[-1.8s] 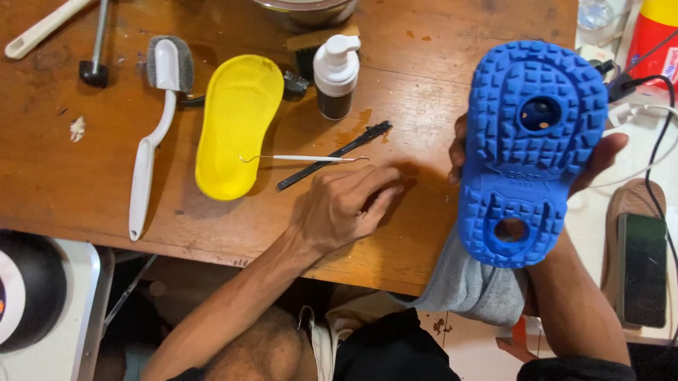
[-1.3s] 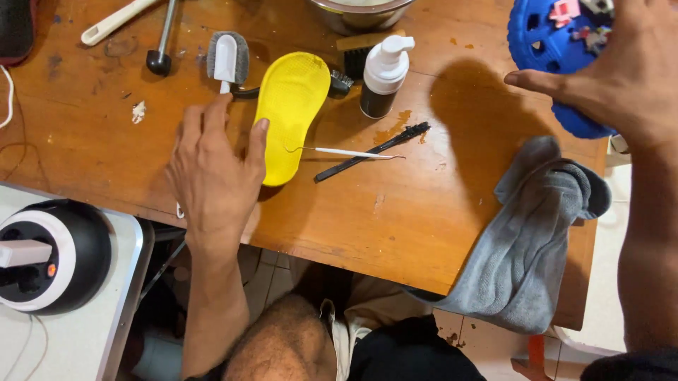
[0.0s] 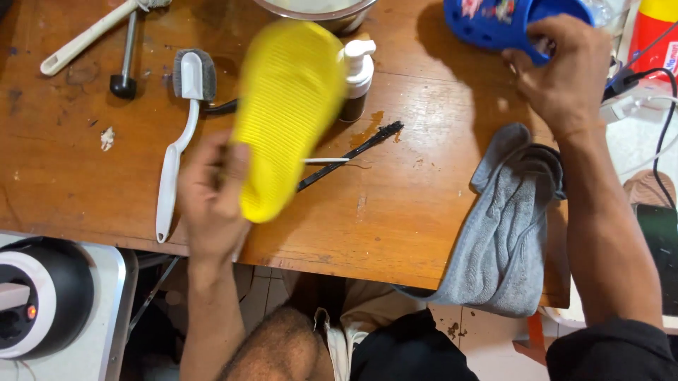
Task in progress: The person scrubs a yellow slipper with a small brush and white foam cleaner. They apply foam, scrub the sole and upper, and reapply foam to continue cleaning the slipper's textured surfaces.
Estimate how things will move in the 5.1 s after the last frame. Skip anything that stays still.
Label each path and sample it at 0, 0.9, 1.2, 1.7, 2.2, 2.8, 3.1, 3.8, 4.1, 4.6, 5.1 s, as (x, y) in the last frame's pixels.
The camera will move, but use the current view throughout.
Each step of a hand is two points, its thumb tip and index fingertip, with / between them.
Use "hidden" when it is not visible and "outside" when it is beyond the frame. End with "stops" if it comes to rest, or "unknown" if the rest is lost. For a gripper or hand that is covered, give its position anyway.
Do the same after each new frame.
yellow slipper insole: (286, 116) (448, 147) (467, 141) (441, 155) (429, 155) (431, 151) (428, 151) (445, 155) (444, 161) (472, 157) (505, 126)
foam cleaner pump bottle: (356, 83) (356, 83) (357, 79) (397, 172) (385, 184) (392, 198) (397, 195) (375, 198) (379, 211) (323, 152) (248, 125)
left hand: (243, 153)/(255, 142) (360, 115)/(342, 80) (381, 106)/(343, 39) (400, 190)/(413, 122) (405, 200)/(412, 145) (401, 211)/(422, 165) (401, 208)/(432, 168) (398, 219)/(392, 158) (399, 233)/(400, 173) (349, 162)/(318, 104) (281, 129)/(220, 94)
right hand: (506, 54)/(524, 41) (457, 145)/(442, 108) (458, 162)/(445, 118) (435, 167)/(438, 112) (427, 165)/(421, 119) (432, 163)/(418, 109) (434, 169)/(415, 110) (422, 167)/(422, 138) (422, 178)/(421, 153) (439, 177)/(445, 124) (475, 152)/(482, 96)

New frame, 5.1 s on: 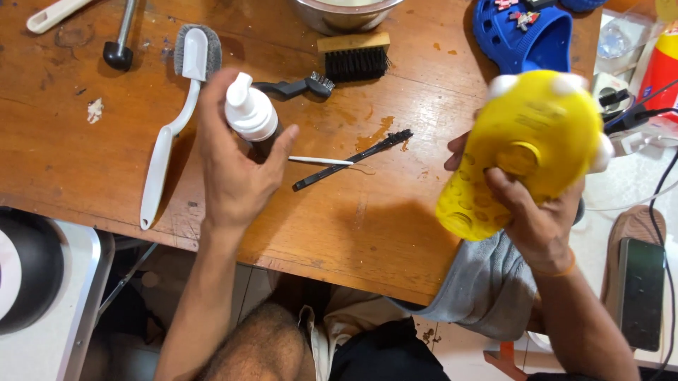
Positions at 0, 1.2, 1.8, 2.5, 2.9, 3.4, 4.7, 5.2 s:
yellow slipper insole: (521, 150) (465, 170) (454, 180) (451, 179) (456, 177) (454, 176) (446, 176) (448, 175)
thin black toothbrush: (353, 160) (385, 77) (377, 164) (377, 174) (382, 179) (372, 158) (376, 155) (377, 167)
left hand: (288, 125)/(226, 79) (404, 85)/(417, 58) (419, 155)/(434, 151) (414, 167)/(431, 162) (416, 167)/(436, 150) (418, 155)/(421, 145) (428, 167)/(448, 152) (430, 172)/(451, 163)
right hand: (492, 176)/(504, 117) (445, 198)/(431, 168) (432, 196)/(434, 128) (434, 204)/(431, 133) (467, 206)/(431, 129) (460, 160)/(442, 121) (449, 159)/(429, 124) (446, 153)/(433, 121)

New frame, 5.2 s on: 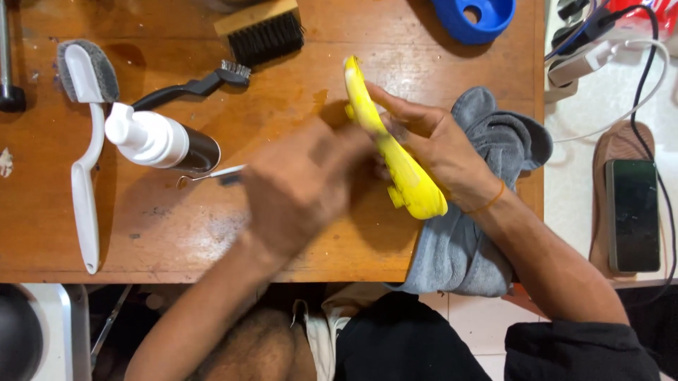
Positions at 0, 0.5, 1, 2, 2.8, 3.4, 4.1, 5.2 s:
thin black toothbrush: (305, 158) (325, 174) (340, 184) (351, 198) (357, 214) (348, 200) (299, 173) (321, 192)
left hand: (359, 151)/(381, 136) (372, 169)/(394, 158) (370, 170)/(395, 162) (365, 182)/(400, 166) (402, 212)/(413, 211) (372, 185)/(397, 185) (329, 152)/(352, 133) (362, 171)/(374, 156)
right hand: (381, 123)/(366, 88) (384, 121)/(368, 85) (380, 126)/(361, 91) (390, 117)/(371, 84) (389, 115)/(372, 81) (374, 127)/(359, 92) (379, 137)/(360, 100) (379, 138)/(358, 102)

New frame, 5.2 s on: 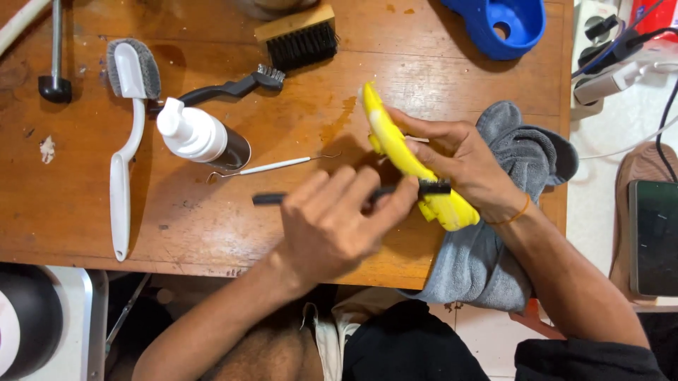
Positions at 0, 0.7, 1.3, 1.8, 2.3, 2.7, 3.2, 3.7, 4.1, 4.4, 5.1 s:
yellow slipper insole: (413, 164) (423, 167) (422, 173) (417, 178) (419, 176) (419, 177) (416, 176) (414, 173) (413, 171) (413, 171) (419, 159)
thin black toothbrush: (352, 194) (325, 172) (315, 169) (300, 160) (323, 185) (325, 192) (328, 194) (322, 193) (308, 173) (300, 155) (375, 192)
left hand: (393, 175)/(405, 161) (378, 165)/(373, 143) (363, 167)/(381, 160) (345, 156)/(350, 153) (370, 174)/(373, 167) (357, 166)/(375, 157) (358, 174)/(378, 155) (344, 169)/(369, 149) (354, 163)/(375, 146) (342, 145)/(349, 140) (413, 177)/(413, 177)
right hand: (407, 145)/(387, 110) (424, 154)/(405, 119) (415, 165)/(397, 132) (408, 169)/(392, 136) (402, 166)/(386, 134) (400, 162)/(383, 129) (397, 159)/(380, 128) (395, 159)/(378, 126) (395, 153)/(380, 119) (395, 152)/(381, 122) (405, 141)/(392, 147)

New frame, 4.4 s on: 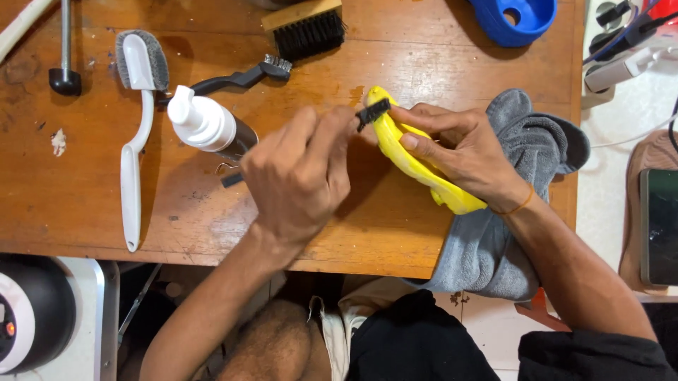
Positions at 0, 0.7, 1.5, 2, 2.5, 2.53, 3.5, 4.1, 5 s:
yellow slipper insole: (420, 161) (425, 150) (421, 159) (419, 163) (419, 156) stops
thin black toothbrush: (307, 144) (382, 181) (362, 175) (343, 178) (341, 168) (342, 168) (348, 174) (386, 192) (366, 177)
left hand: (349, 133)/(356, 129) (421, 165)/(420, 165) (394, 163)/(407, 156) (383, 166)/(381, 157) (382, 161)/(379, 154) (390, 163)/(383, 154) (390, 161)/(385, 157) (430, 178)/(421, 176) (429, 179)/(415, 167)
right hand: (401, 142)/(387, 112) (411, 132)/(398, 138) (410, 133)/(385, 120) (408, 133)/(390, 110) (407, 130)/(390, 103) (407, 129)/(390, 102) (411, 126)/(396, 96) (415, 119)/(404, 86) (413, 121)/(400, 90)

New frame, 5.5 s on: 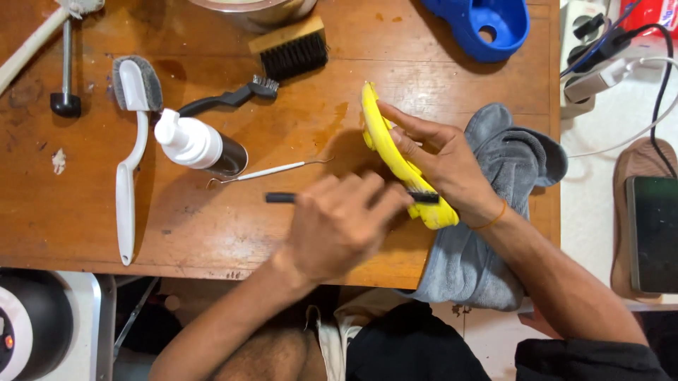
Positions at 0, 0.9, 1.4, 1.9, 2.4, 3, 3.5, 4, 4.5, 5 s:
yellow slipper insole: (400, 161) (407, 145) (407, 141) (407, 147) (400, 156) (398, 170) (399, 173) (402, 172) (397, 175) (417, 155)
thin black toothbrush: (352, 198) (374, 210) (373, 223) (370, 215) (368, 207) (344, 194) (322, 177) (333, 182) (311, 183) (303, 168)
left hand: (387, 179)/(399, 171) (431, 208)/(414, 203) (422, 211)/(411, 215) (417, 216)/(403, 215) (406, 200)/(407, 195) (393, 188)/(385, 187) (340, 160)/(351, 160) (348, 168)/(364, 165) (335, 162)/(347, 162) (314, 150)/(315, 150)
right hand: (391, 135)/(378, 105) (401, 122)/(391, 89) (404, 121)/(400, 83) (401, 130)/(385, 103) (390, 148)/(366, 137) (391, 151)/(367, 144) (382, 171)/(371, 174) (387, 171)/(378, 172) (389, 155)/(368, 152) (422, 131)/(371, 147)

